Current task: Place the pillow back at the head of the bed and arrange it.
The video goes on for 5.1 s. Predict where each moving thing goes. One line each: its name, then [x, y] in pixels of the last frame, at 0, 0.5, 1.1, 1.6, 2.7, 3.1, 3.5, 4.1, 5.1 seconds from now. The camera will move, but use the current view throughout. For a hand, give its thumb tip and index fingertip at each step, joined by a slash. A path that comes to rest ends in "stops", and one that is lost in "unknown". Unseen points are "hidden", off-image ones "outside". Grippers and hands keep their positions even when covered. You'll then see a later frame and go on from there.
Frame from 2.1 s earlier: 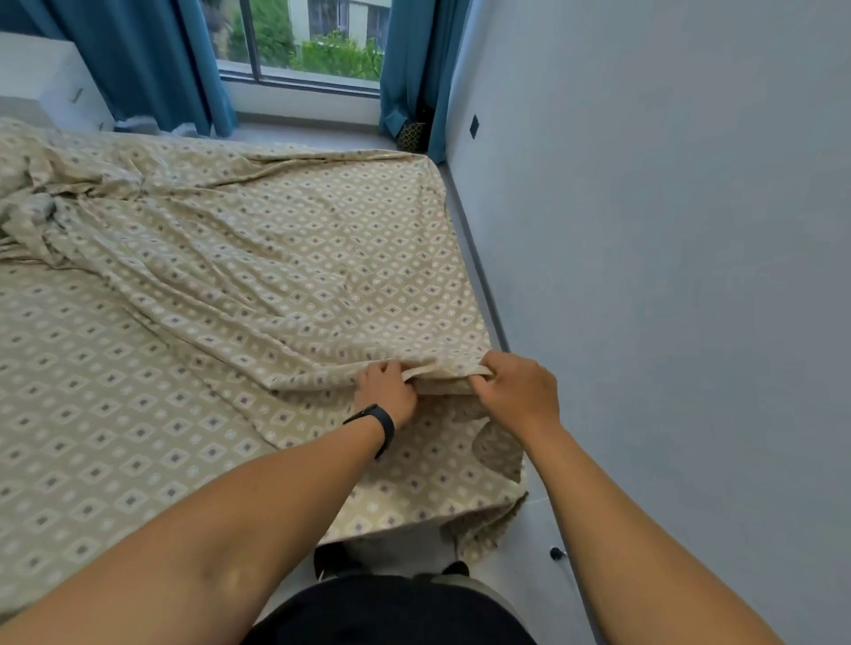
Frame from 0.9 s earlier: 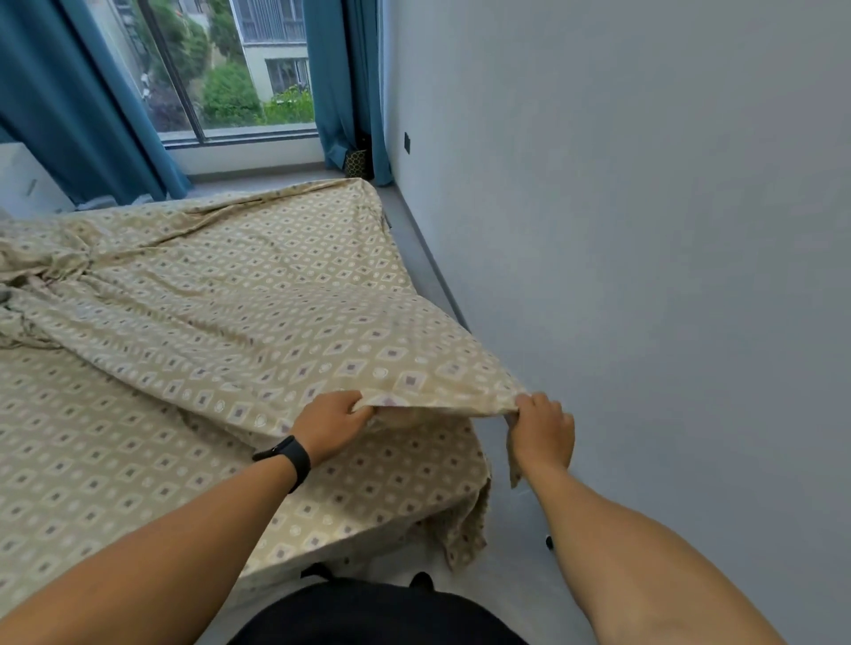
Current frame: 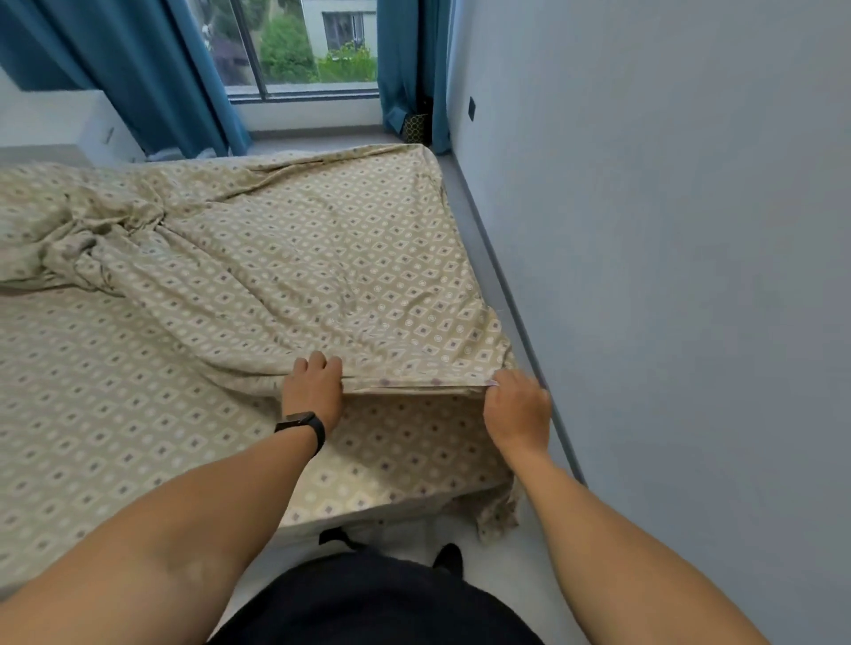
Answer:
beige patterned top sheet: [286, 266] [217, 250] [220, 231] [137, 221] [59, 211] [42, 233] outside outside outside
left hand: [318, 388]/[331, 380] [282, 348]/[280, 333] [95, 347]/[111, 335] [93, 297]/[98, 269] outside outside outside outside outside
right hand: [503, 384]/[496, 396] [311, 363]/[305, 358] [317, 293]/[306, 286] [136, 293]/[135, 289] [38, 272]/[4, 263] outside outside outside outside

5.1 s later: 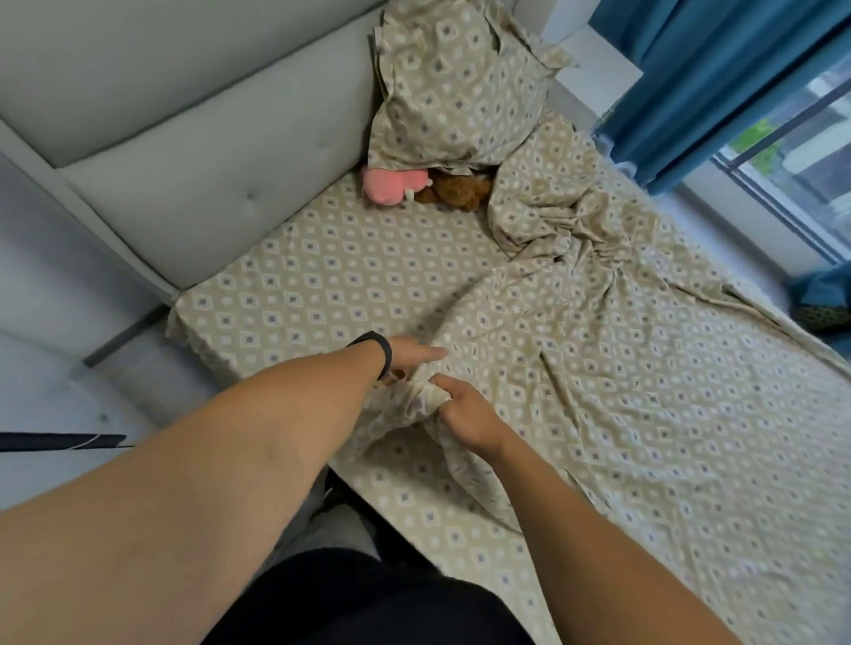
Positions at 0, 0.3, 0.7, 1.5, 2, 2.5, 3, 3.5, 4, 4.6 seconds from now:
beige patterned top sheet: [618, 359] [631, 366] [611, 362] [600, 357] [591, 347] [539, 329] [538, 323] [555, 327] [542, 329] [526, 327]
left hand: [448, 357]/[423, 360] [420, 349]/[430, 350] [397, 387]/[398, 395] [447, 396]/[447, 418] [347, 335]/[356, 334] [310, 330]/[293, 330] [351, 365]/[337, 327] [393, 367]/[404, 374] [316, 294]/[326, 300] [342, 335]/[336, 318]
right hand: [428, 407]/[423, 410] [447, 429]/[426, 405] [414, 382]/[411, 389] [446, 378]/[436, 376] [427, 375]/[426, 387] [337, 339]/[336, 356] [369, 356]/[365, 354] [399, 373]/[383, 360] [369, 348]/[378, 366] [396, 339]/[389, 357]

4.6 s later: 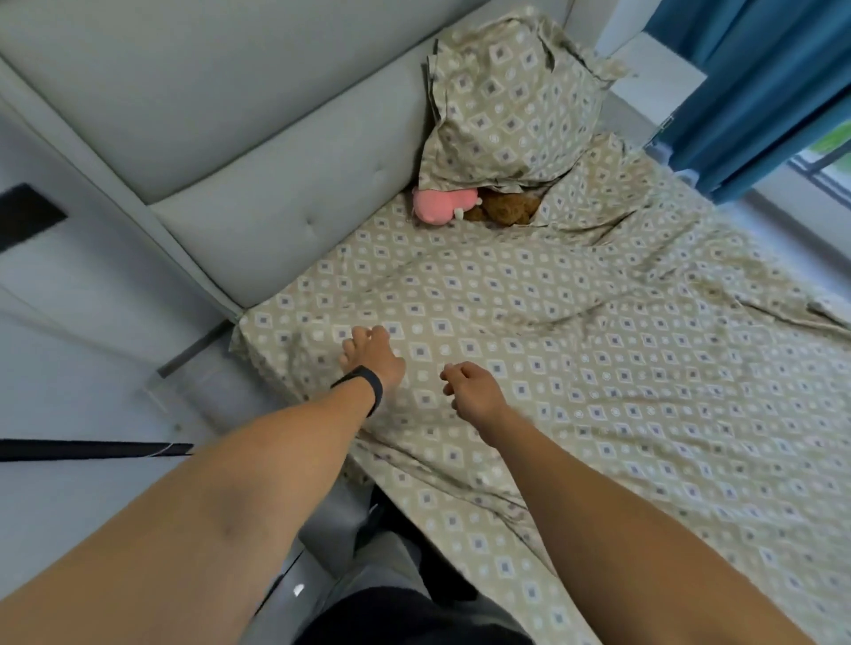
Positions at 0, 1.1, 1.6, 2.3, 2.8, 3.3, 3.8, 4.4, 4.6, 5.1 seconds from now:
beige patterned top sheet: [585, 352] [782, 497] [657, 453] [672, 476] [708, 533] outside outside outside outside outside
left hand: [395, 358]/[388, 340] [625, 643]/[632, 642] [579, 583]/[583, 556] [589, 605]/[587, 609] outside outside outside outside outside outside
right hand: [449, 364]/[441, 381] outside [672, 637]/[677, 613] outside outside outside outside outside outside outside

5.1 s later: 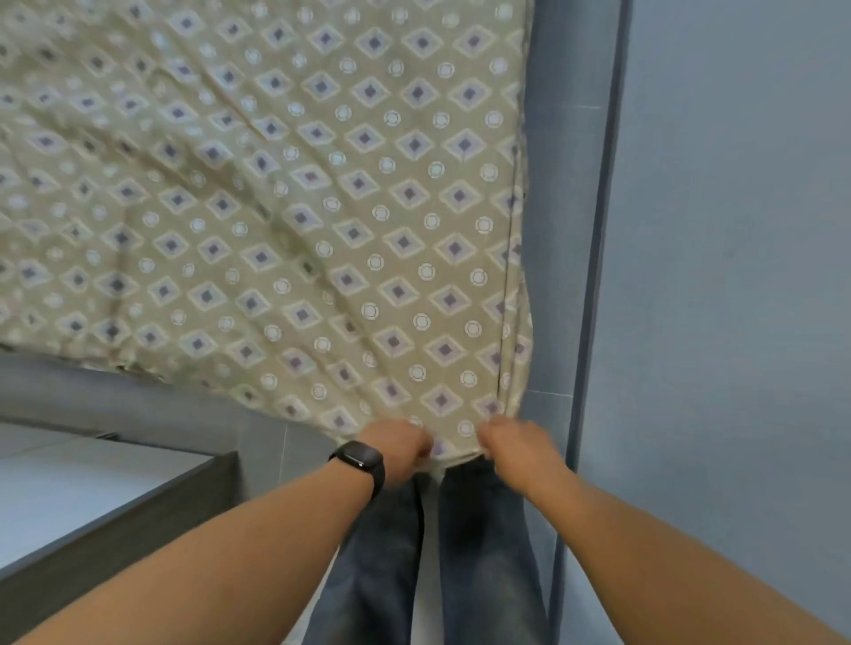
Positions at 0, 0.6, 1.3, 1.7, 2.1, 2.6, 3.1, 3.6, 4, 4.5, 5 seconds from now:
beige patterned top sheet: [186, 113] outside hidden outside outside [7, 240] [15, 336] [36, 350] [27, 394] [38, 400] [48, 307]
left hand: [411, 451]/[419, 451] [432, 437]/[437, 425] [131, 636]/[183, 600] outside [213, 434]/[233, 394] [265, 343]/[268, 339] [277, 408]/[267, 373] [252, 383]/[259, 381] [244, 399]/[245, 414] [269, 408]/[272, 419] [333, 405]/[336, 373]
right hand: [499, 442]/[489, 434] [491, 431]/[489, 409] [286, 603]/[302, 516] outside [288, 422]/[294, 382] [300, 340]/[307, 326] [342, 412]/[347, 376] [363, 400]/[367, 401] [392, 411]/[375, 411] [395, 431]/[389, 443] [475, 373]/[481, 374]

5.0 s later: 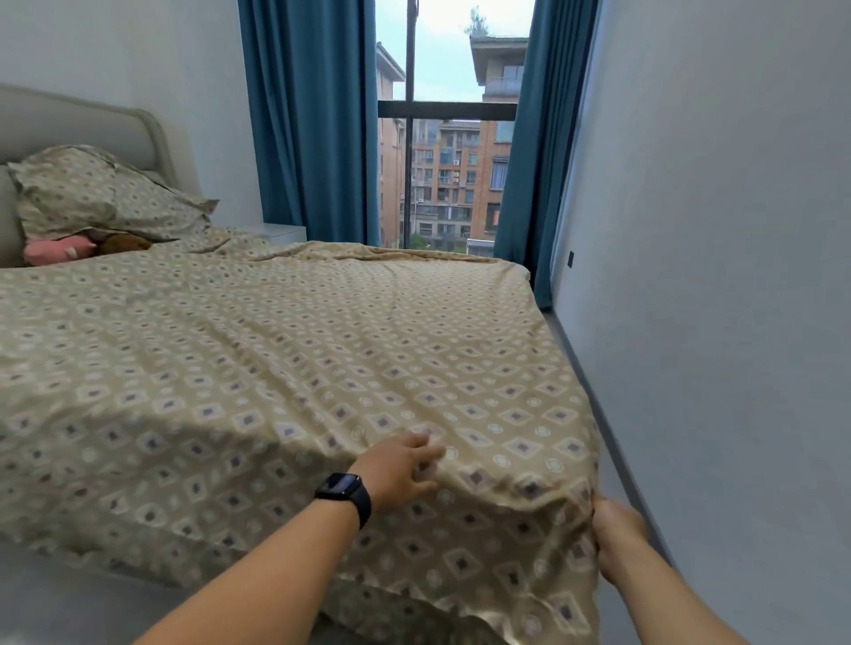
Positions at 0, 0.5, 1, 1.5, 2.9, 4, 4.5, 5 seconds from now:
left hand: [439, 479]/[447, 444] [443, 436]/[452, 438] [452, 450]/[463, 451] [376, 460]/[376, 442] [398, 480]/[408, 431] [413, 480]/[421, 420] stops
right hand: [578, 499]/[583, 524] [658, 457]/[647, 454] [662, 483]/[658, 482] [575, 450]/[582, 437] [584, 472]/[586, 504] [503, 486]/[509, 437] [597, 534]/[589, 532] [615, 554]/[610, 552]

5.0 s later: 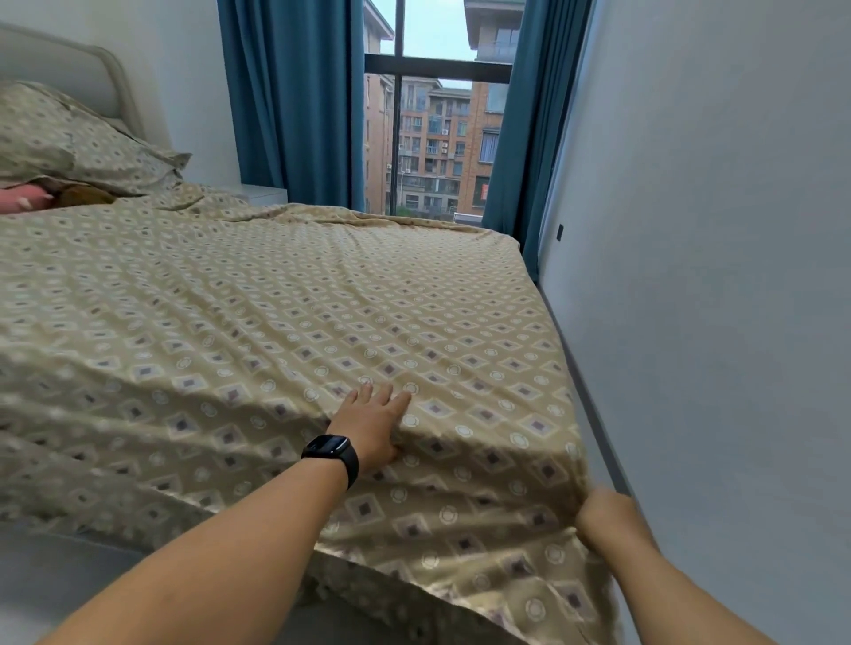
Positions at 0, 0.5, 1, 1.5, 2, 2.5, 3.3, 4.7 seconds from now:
beige patterned top sheet: [266, 279] [280, 276] [240, 266] stops
left hand: [393, 441]/[407, 383] [424, 443]/[435, 391] [429, 162]/[416, 157] outside outside outside outside outside
right hand: [601, 515]/[595, 513] [553, 432]/[563, 394] [643, 24]/[614, 16] outside outside outside outside outside

